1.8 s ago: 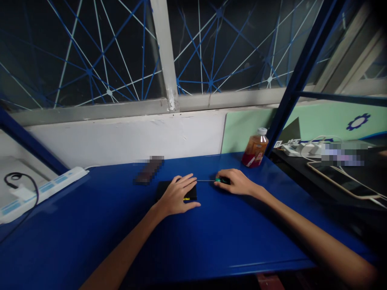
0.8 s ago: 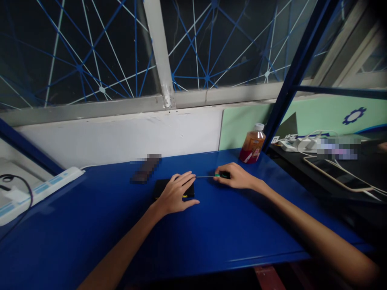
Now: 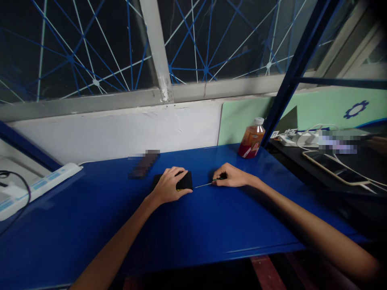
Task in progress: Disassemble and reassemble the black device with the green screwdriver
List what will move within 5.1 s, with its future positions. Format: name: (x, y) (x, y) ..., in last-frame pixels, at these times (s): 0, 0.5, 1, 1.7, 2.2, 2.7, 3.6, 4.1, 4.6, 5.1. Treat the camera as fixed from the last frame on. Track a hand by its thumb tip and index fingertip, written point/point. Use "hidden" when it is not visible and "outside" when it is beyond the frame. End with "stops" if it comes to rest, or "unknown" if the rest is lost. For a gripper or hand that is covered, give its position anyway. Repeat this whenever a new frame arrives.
left hand: (192, 190)/(190, 172) (192, 191)/(191, 172) (192, 190)/(192, 173) (192, 191)/(190, 173) (192, 191)/(190, 173) (192, 191)/(190, 173) (192, 190)/(196, 174) (193, 189)/(197, 187) stops
right hand: (216, 183)/(215, 186) (214, 183)/(216, 186) (212, 189)/(220, 187) (211, 190)/(216, 186) (214, 187)/(221, 185) stops

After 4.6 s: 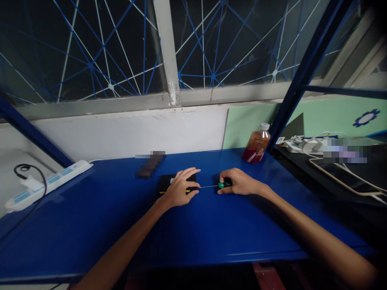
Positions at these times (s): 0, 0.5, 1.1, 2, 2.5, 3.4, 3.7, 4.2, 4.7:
black rectangular device: (178, 184) (178, 184) (177, 183) (179, 183) (178, 184) (179, 181) (180, 182) (188, 180) (178, 188)
green-handled screwdriver: (221, 185) (220, 185) (221, 184) (227, 177) (227, 175) (229, 171) stops
left hand: (198, 190)/(202, 189) (199, 190)/(202, 189) (198, 188)/(201, 188) (198, 190)/(203, 192) (201, 188)/(203, 192) (187, 189)/(187, 177) (189, 188)/(189, 177) (198, 185)/(196, 175) (185, 180)/(178, 179)
right hand: (219, 194)/(223, 187) (219, 191)/(222, 187) (220, 193)/(225, 188) (224, 184)/(231, 181) (224, 182)/(231, 180) (226, 177)/(233, 176) stops

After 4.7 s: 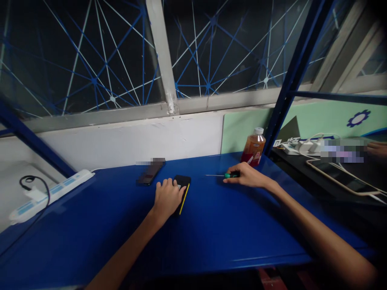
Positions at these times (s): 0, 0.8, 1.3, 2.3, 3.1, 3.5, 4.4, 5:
green-handled screwdriver: (227, 176) (224, 179) (221, 187) (220, 186) (220, 188) (220, 188) (219, 187) (220, 185)
left hand: (184, 186)/(178, 185) (164, 204)/(186, 188) (183, 211)/(184, 188) (197, 211)/(198, 188) (199, 211)/(199, 186) stops
right hand: (225, 182)/(231, 182) (221, 185)/(230, 188) (217, 190)/(230, 194) (217, 189)/(229, 192) (217, 192)/(228, 194) (216, 190)/(227, 194) (217, 187)/(227, 193) (217, 183)/(225, 188)

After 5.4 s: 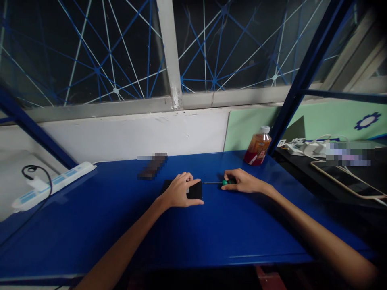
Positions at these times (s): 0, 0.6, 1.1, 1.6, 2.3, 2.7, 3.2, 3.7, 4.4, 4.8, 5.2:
green-handled screwdriver: (224, 183) (224, 182) (224, 183) (224, 181) (224, 183) (222, 182) (224, 179) (222, 183) (222, 182) (222, 182) (230, 174)
left hand: (203, 204)/(202, 181) (203, 205)/(202, 181) (203, 204)/(202, 181) (203, 204)/(201, 181) (203, 204)/(201, 183) (202, 202)/(199, 182) (202, 202)/(199, 181) (202, 202)/(200, 182) (203, 203)/(201, 182) (210, 209)/(209, 186) (210, 204)/(210, 180)
right hand: (222, 188)/(228, 183) (221, 188)/(228, 185) (222, 187)/(230, 184) (222, 183)/(225, 183) (223, 186)/(228, 185) (220, 184)/(224, 184) (219, 184)/(226, 182) (218, 183)/(225, 187) (218, 183)/(226, 188) (218, 184)/(227, 189) (225, 175)/(235, 182)

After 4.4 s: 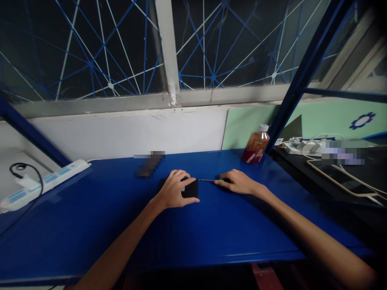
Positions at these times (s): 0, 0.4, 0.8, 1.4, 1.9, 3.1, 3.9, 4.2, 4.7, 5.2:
green-handled screwdriver: (220, 180) (220, 180) (228, 172) (220, 188) stops
left hand: (200, 202)/(198, 181) (208, 208)/(206, 184) (208, 203)/(207, 178) (199, 197)/(197, 178) (197, 194)/(195, 176) stops
right hand: (216, 182)/(223, 186) (216, 182)/(224, 187) (223, 174)/(232, 180) (217, 190)/(227, 195) (215, 190)/(224, 195) (215, 189)/(225, 194) stops

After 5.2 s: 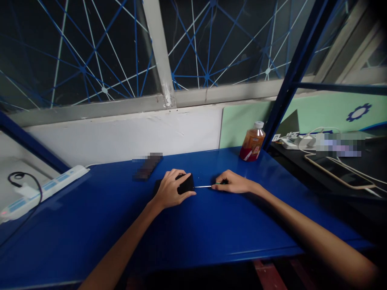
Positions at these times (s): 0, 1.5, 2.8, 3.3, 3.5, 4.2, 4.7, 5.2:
right hand: (213, 188)/(224, 192) (216, 194)/(222, 190) (216, 193)/(219, 186) stops

